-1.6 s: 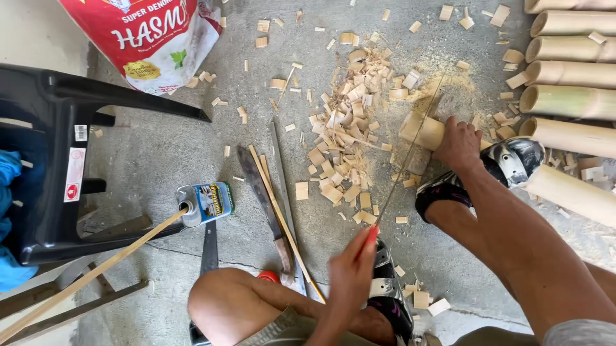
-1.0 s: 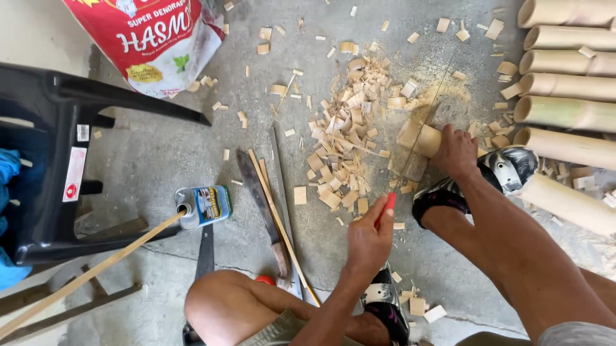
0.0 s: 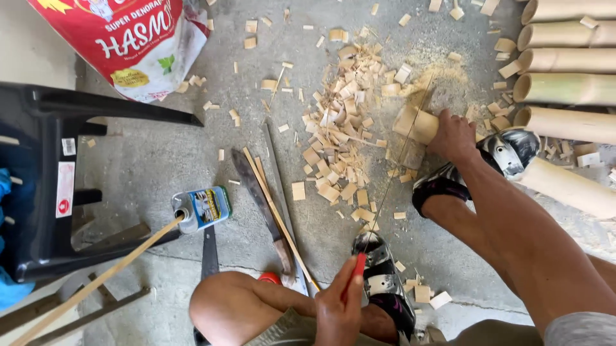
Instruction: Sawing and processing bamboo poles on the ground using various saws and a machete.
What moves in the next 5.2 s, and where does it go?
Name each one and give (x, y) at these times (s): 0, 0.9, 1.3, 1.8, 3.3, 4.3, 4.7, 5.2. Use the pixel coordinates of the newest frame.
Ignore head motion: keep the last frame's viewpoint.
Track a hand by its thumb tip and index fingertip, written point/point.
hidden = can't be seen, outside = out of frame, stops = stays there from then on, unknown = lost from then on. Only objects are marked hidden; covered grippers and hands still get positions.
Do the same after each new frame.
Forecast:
red-handled hand saw: (383, 200) (380, 202) (401, 161) (402, 161) (399, 162) (400, 172) (413, 147) (409, 160)
pale bamboo pole: (515, 167) (517, 164) (520, 162) (517, 162) (524, 158) stops
left hand: (360, 271)/(355, 254) (361, 274)/(357, 254) (377, 229)/(372, 212) (377, 237)/(374, 220) (367, 236)/(363, 221) (371, 247)/(367, 228) (386, 217)/(380, 203) (385, 231)/(382, 217)
right hand: (429, 151)/(442, 121) (431, 145)/(446, 116) (433, 147)/(447, 117) (429, 146)/(446, 114) (435, 138)/(453, 114) (435, 150)/(449, 116) (438, 136)/(450, 114) (433, 144)/(447, 114)

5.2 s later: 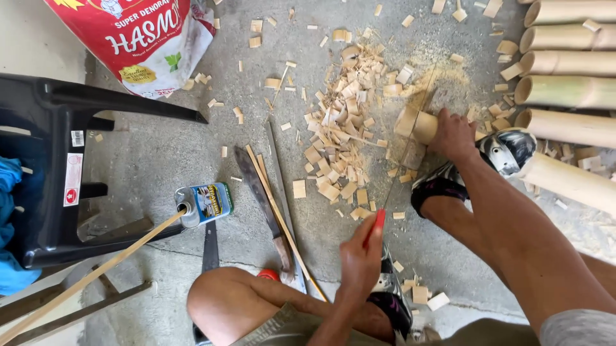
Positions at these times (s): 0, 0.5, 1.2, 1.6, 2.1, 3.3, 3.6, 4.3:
red-handled hand saw: (401, 161) (407, 154) (403, 128) (337, 170) (328, 197) (329, 220) (332, 201) (340, 177)
pale bamboo pole: (515, 163) (514, 165) (518, 162) (497, 180) (497, 180) outside outside (510, 172)
left hand: (378, 230)/(375, 217) (382, 219)/(376, 204) (373, 217)/(370, 200) (331, 233)/(328, 220) (325, 252)/(319, 240) (328, 287)/(323, 270) (326, 263)/(319, 248) (332, 250)/(314, 229)
right hand: (428, 149)/(441, 120) (428, 151)/(441, 119) (437, 146)/(447, 116) (506, 123)/(517, 105) (596, 164)/(588, 151) outside (609, 144)/outside (478, 160)/(499, 115)

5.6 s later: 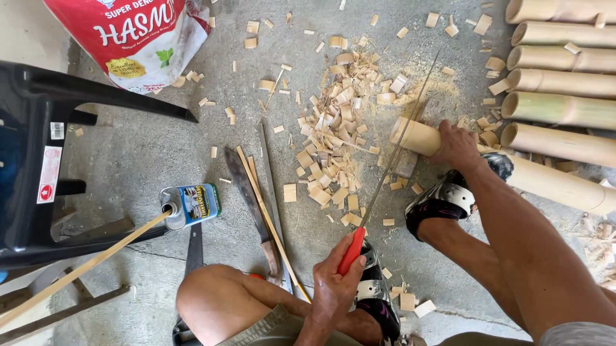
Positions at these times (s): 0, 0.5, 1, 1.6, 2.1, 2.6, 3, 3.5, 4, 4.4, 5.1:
red-handled hand saw: (388, 169) (394, 171) (395, 172) (394, 177) (398, 173) (397, 174) (392, 183) (412, 144) (416, 140) (406, 157) (409, 161)
pale bamboo pole: (504, 170) (510, 167) (512, 168) (509, 169) (512, 169) (513, 167) (512, 169) (509, 172) (513, 170) (510, 169) (518, 168)
left hand: (362, 259)/(349, 235) (367, 254)/(354, 231) (365, 252)/(356, 233) (359, 256)/(353, 238) (364, 251)/(361, 234) (364, 254)/(358, 235) (359, 267)/(351, 249) (386, 210)/(380, 194) (391, 207)/(382, 192) (379, 227)/(377, 212) (380, 227)/(373, 210)
right hand: (433, 161)/(443, 132) (414, 137)/(436, 133) (416, 135)/(437, 133) (415, 137)/(436, 135) (415, 136)/(437, 136) (416, 137)/(438, 135) (414, 140)/(437, 136) (421, 166)/(441, 135) (430, 162)/(446, 137) stops

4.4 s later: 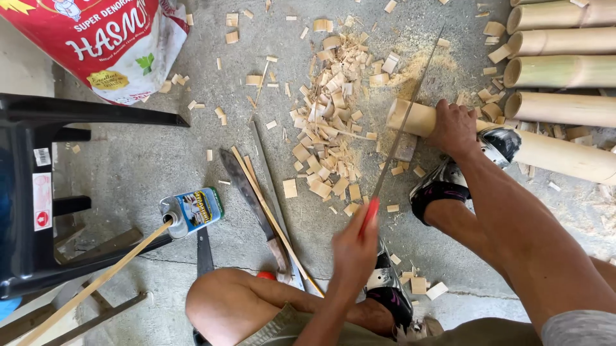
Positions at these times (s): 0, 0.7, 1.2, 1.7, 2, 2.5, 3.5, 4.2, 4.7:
red-handled hand saw: (398, 142) (399, 147) (397, 154) (397, 159) (413, 123) (408, 126) (407, 126) (378, 195) (408, 122)
left hand: (375, 217)/(372, 202) (374, 219)/(367, 201) (371, 235)/(364, 216) (369, 242)/(365, 223) (387, 197)/(379, 182) (380, 206)/(374, 189) (383, 202)/(377, 186) (354, 261)/(348, 243) (384, 194)/(378, 179)

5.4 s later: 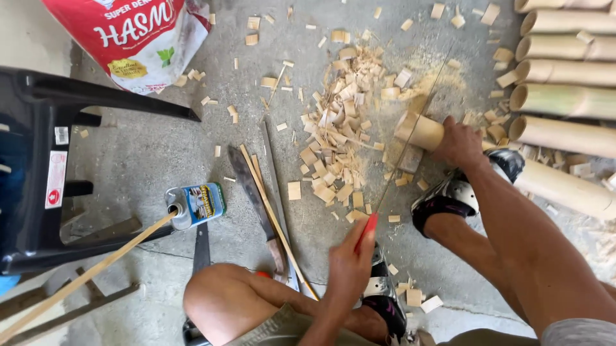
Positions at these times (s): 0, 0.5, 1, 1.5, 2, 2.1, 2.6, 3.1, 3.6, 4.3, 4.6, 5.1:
red-handled hand saw: (398, 161) (387, 181) (408, 145) (390, 182) (391, 180) (406, 151) (401, 164) (398, 177) (391, 197) (407, 164) (397, 190) (396, 189)
pale bamboo pole: (512, 167) (511, 167) (511, 173) (512, 168) (512, 168) (514, 171) (519, 172) (519, 170) (517, 179) (519, 168) (523, 174) (521, 173)
left hand: (370, 232)/(365, 219) (356, 257)/(350, 239) (384, 209)/(376, 194) (359, 257)/(355, 239) (361, 251)/(357, 235) (380, 219)/(373, 205) (374, 234)/(370, 219) (366, 249)/(362, 233) (359, 274)/(354, 257) (385, 230)/(380, 217) (370, 262)/(366, 245) (371, 262)/(366, 244)

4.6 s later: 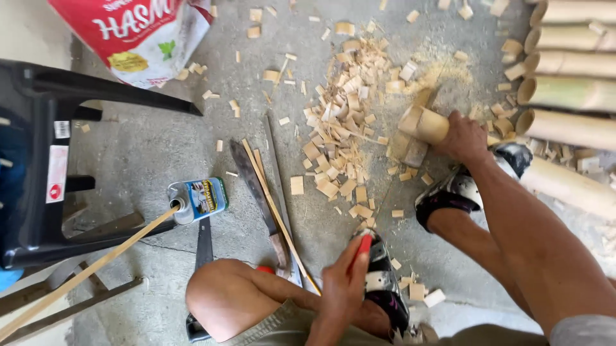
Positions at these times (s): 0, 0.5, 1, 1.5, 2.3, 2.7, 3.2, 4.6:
red-handled hand saw: (391, 183) (389, 182) (394, 149) (385, 162) (396, 160) (380, 179) (407, 152) (385, 158)
pale bamboo pole: (518, 164) (516, 163) (511, 162) (517, 158) (514, 158) (514, 159) (519, 165) (518, 148)
left hand: (363, 255)/(359, 238) (364, 255)/(359, 236) (366, 221)/(360, 203) (354, 241)/(346, 223) (362, 239)/(355, 223) (348, 253)/(342, 238) (374, 220)/(368, 206) (354, 245)/(346, 227)
right hand: (434, 145)/(452, 120) (432, 145)/(452, 118) (431, 148)/(446, 119) (433, 141)/(453, 116) (444, 131)/(450, 115) (438, 145)/(449, 117) (437, 147)/(451, 119) (429, 149)/(442, 113)

